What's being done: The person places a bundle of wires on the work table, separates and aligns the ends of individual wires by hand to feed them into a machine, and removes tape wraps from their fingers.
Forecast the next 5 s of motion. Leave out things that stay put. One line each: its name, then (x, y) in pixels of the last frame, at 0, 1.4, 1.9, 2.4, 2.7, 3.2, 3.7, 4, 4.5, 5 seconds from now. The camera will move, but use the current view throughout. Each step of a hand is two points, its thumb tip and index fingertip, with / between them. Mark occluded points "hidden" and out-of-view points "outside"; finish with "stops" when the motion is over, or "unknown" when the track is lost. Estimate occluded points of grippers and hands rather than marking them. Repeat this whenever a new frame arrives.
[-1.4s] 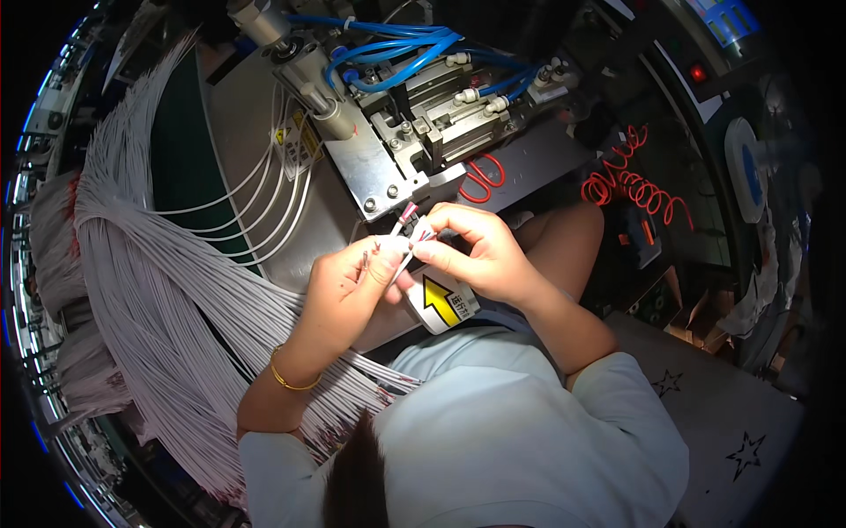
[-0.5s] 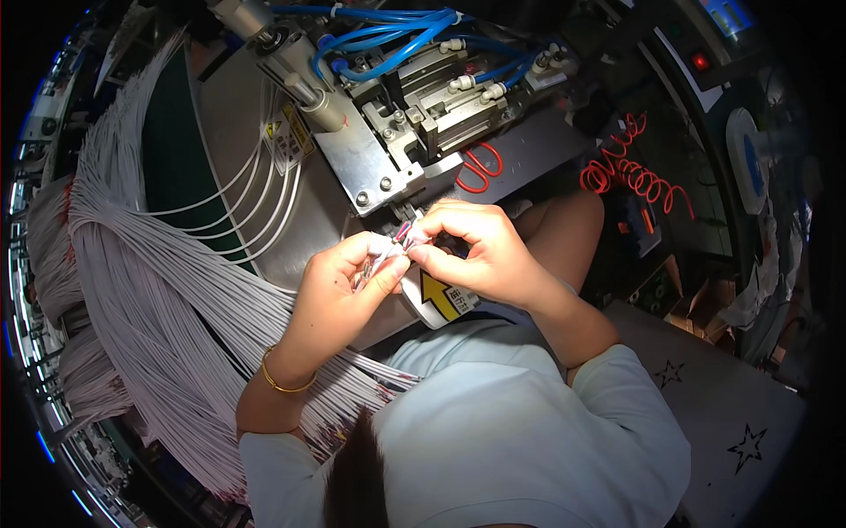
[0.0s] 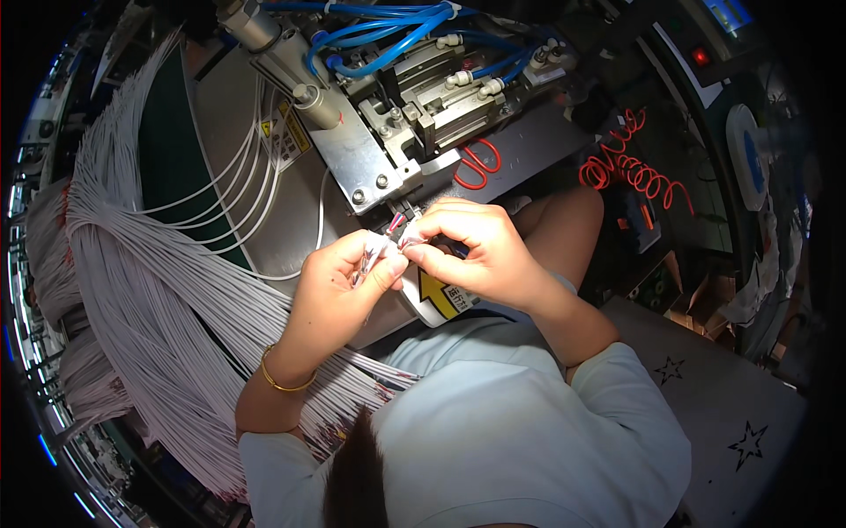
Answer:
handful of white wires: (361, 269) (362, 271) (366, 276) (366, 258) (368, 255) (358, 264) (365, 285) stops
white wire with colored cores: (394, 249) (394, 253) (408, 255) (397, 239) (398, 239) (397, 239) (309, 230) stops
left hand: (402, 261)/(401, 260) (392, 261)/(392, 270) (400, 266)/(392, 271) (380, 261)/(370, 258) (378, 261)/(371, 258) (381, 259)/(367, 251) (406, 277)/(396, 277) (407, 275)/(406, 290) (402, 275)/(406, 269) (404, 273)/(404, 273)
right hand: (414, 253)/(413, 241) (420, 243)/(424, 242) (417, 237)/(426, 240) (422, 212)/(433, 223) (422, 210)/(429, 219) (424, 212)/(430, 221) (416, 257)/(415, 250) (417, 266)/(416, 255) (417, 268)/(415, 260) (418, 269)/(419, 263)

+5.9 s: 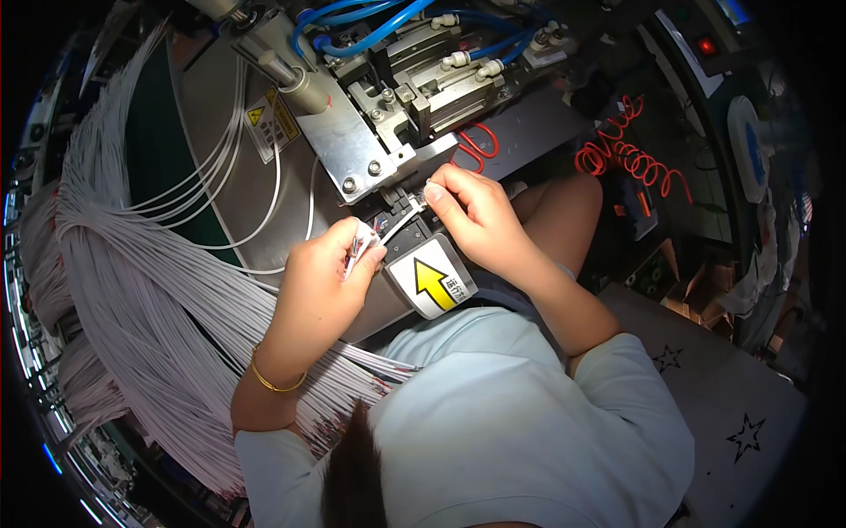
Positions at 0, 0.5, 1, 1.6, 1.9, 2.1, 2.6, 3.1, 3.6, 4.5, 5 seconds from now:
handful of white wires: (354, 252) (353, 241) (352, 240) (340, 244) (349, 249) (343, 251) (344, 255) (347, 257) (347, 249) (360, 254) (351, 287)
white wire with colored cores: (398, 226) (389, 220) (388, 220) (387, 220) (290, 198) (290, 198) (290, 198) (290, 198) (290, 198) hidden hidden
white wire with colored cores: hidden hidden hidden hidden (380, 231) (380, 226) (385, 239) (386, 236) (393, 219) (397, 208) (303, 184)
left hand: (378, 251)/(369, 253) (363, 241)/(357, 231) (363, 244)/(357, 237) (374, 240)/(359, 243) (386, 253)/(376, 251) (384, 255)/(371, 256) (389, 254)/(374, 250) (385, 245)/(386, 246) (368, 238)/(361, 230) (386, 247)/(382, 232) (384, 246)/(377, 243)
right hand: (428, 191)/(436, 199) (416, 191)/(425, 195) (418, 191)/(423, 190) (420, 199)/(427, 198) (393, 227)/(402, 217) (398, 241)/(406, 231) (399, 246)/(401, 238) (413, 232)/(418, 227) (420, 190)/(426, 198) (419, 196)/(425, 193) (402, 234)/(408, 224)

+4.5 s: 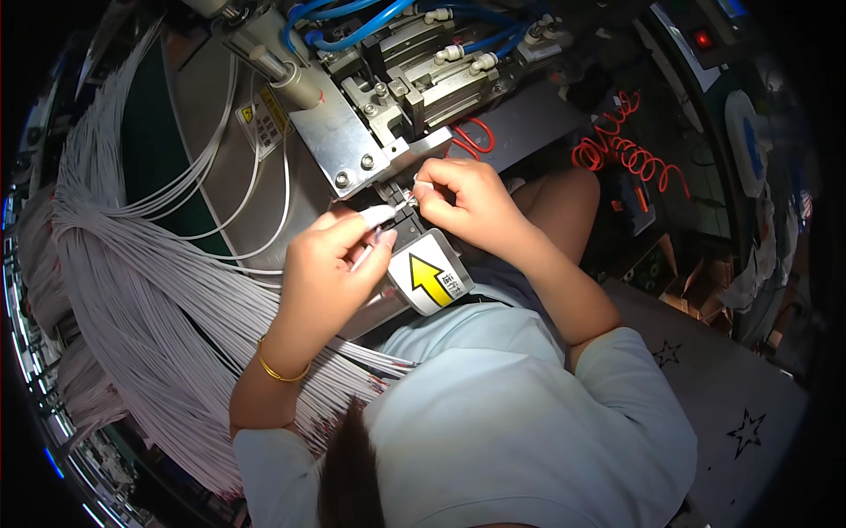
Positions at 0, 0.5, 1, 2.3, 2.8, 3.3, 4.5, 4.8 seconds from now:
handful of white wires: (361, 255) (353, 288) (279, 267) (281, 273) (365, 260) (263, 271) (267, 263) (263, 263)
white wire with colored cores: (397, 209) (303, 186) (303, 186) hidden hidden hidden hidden hidden
white wire with colored cores: hidden (386, 236) (384, 234) (375, 220) (381, 214) (287, 184) hidden hidden
left hand: (387, 247)/(383, 233) (385, 247)/(377, 244) (387, 238)/(387, 240) (397, 248)/(382, 240) (383, 272)/(363, 256) (382, 241)/(377, 228) (379, 238)/(379, 234) (380, 236)/(370, 231)
right hand: (418, 196)/(424, 193) (403, 235)/(408, 224) (397, 236)/(397, 232) (413, 183)/(422, 184) (420, 182)/(428, 188) (397, 228)/(400, 217) (392, 225)/(397, 213) (397, 209)/(405, 210)

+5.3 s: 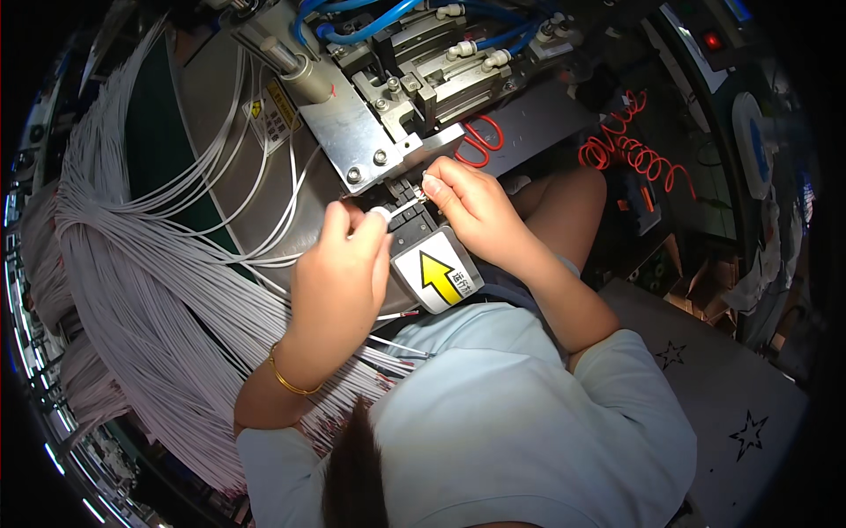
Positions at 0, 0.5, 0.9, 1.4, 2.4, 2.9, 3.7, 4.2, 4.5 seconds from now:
white wire with colored cores: (402, 209) (389, 216) (408, 205) (309, 185) hidden hidden hidden hidden hidden
left hand: (396, 242)/(380, 239) (412, 249)/(401, 231) (410, 254)/(398, 234) (386, 238)/(382, 232) (399, 247)/(394, 244) (395, 235)/(395, 233) (413, 248)/(400, 236) stops
right hand: (423, 185)/(433, 190) (424, 184)/(431, 183) (427, 187)/(432, 192) (408, 219)/(415, 208) (416, 234)/(421, 223) (411, 216)/(419, 213) (428, 185)/(433, 184) stops

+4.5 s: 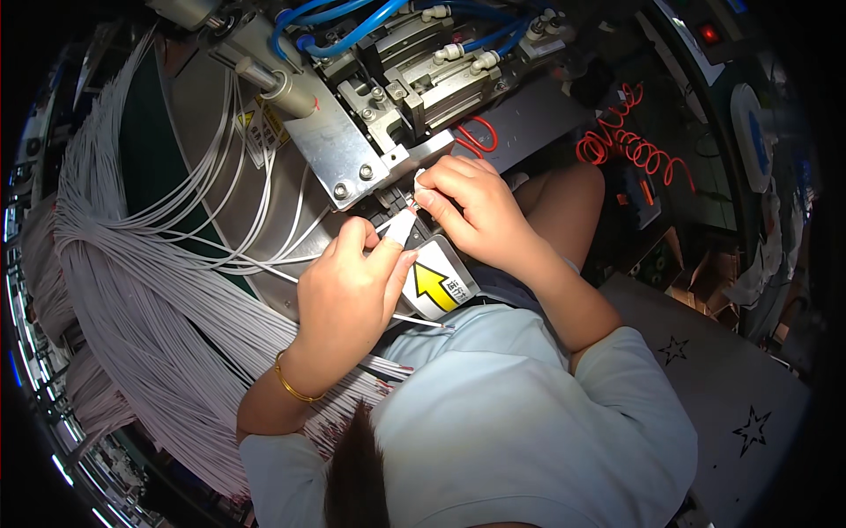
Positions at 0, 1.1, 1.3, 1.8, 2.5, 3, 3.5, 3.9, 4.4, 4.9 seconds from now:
white wire with colored cores: (383, 227) (304, 230) (304, 230) (304, 230) (304, 230) hidden hidden hidden hidden hidden
white wire with colored cores: hidden (390, 227) (401, 243) (395, 255) (392, 251) (390, 246) (385, 225) stops
left hand: (408, 257)/(393, 243) (389, 248)/(376, 243) (406, 258)/(398, 243) (402, 252)/(397, 251) (399, 250)/(397, 244) (395, 248)/(393, 245) (368, 246)/(363, 240) (398, 255)/(386, 246) (409, 256)/(394, 243) (419, 299)/(406, 298)
right hand: (422, 198)/(424, 192) (419, 215)/(419, 204) (415, 234)/(412, 220) (412, 249)/(411, 235) (410, 248)/(408, 239) (409, 229)/(418, 225) (418, 191)/(426, 196) (417, 193)/(424, 193) (418, 190)/(422, 187) (419, 195)/(426, 197)

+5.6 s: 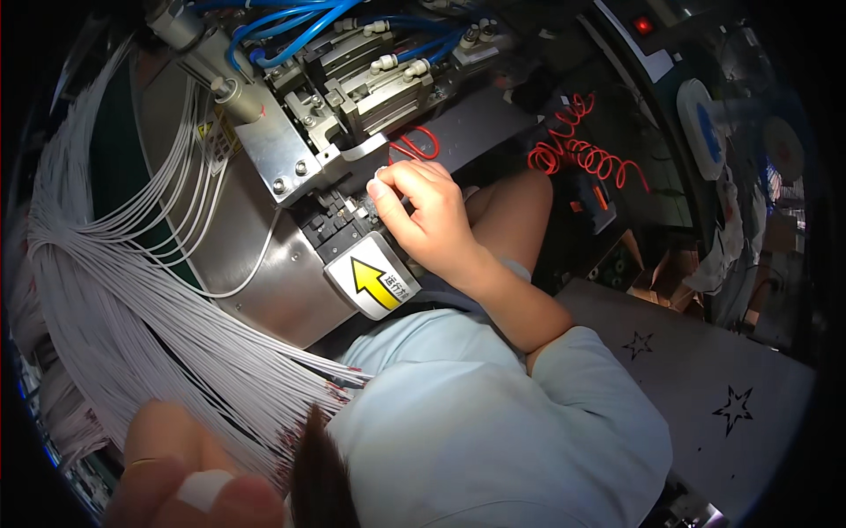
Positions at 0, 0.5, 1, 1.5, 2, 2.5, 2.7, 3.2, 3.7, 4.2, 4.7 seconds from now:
handful of white wires: hidden hidden hidden (321, 324) (336, 283) (326, 232) (318, 234) stops
left hand: (333, 485)/(382, 437) (356, 388)/(377, 354) (190, 494)/(155, 441) (348, 357)/(319, 286) (328, 289)/(318, 278) (325, 246)/(328, 246) (326, 246)/(330, 241) (324, 250)/(323, 249) (319, 247)/(311, 254) (309, 243)/(301, 247) (307, 244)/(300, 250)
right hand: (375, 189)/(384, 193) (380, 187)/(388, 189) (367, 199)/(375, 200) (387, 189)/(392, 189) (374, 194)/(376, 190) (345, 213)/(339, 204) (342, 228)/(336, 217) (339, 231)/(343, 222) (363, 197)/(369, 202) (360, 200)/(365, 202) (356, 195)/(360, 189)

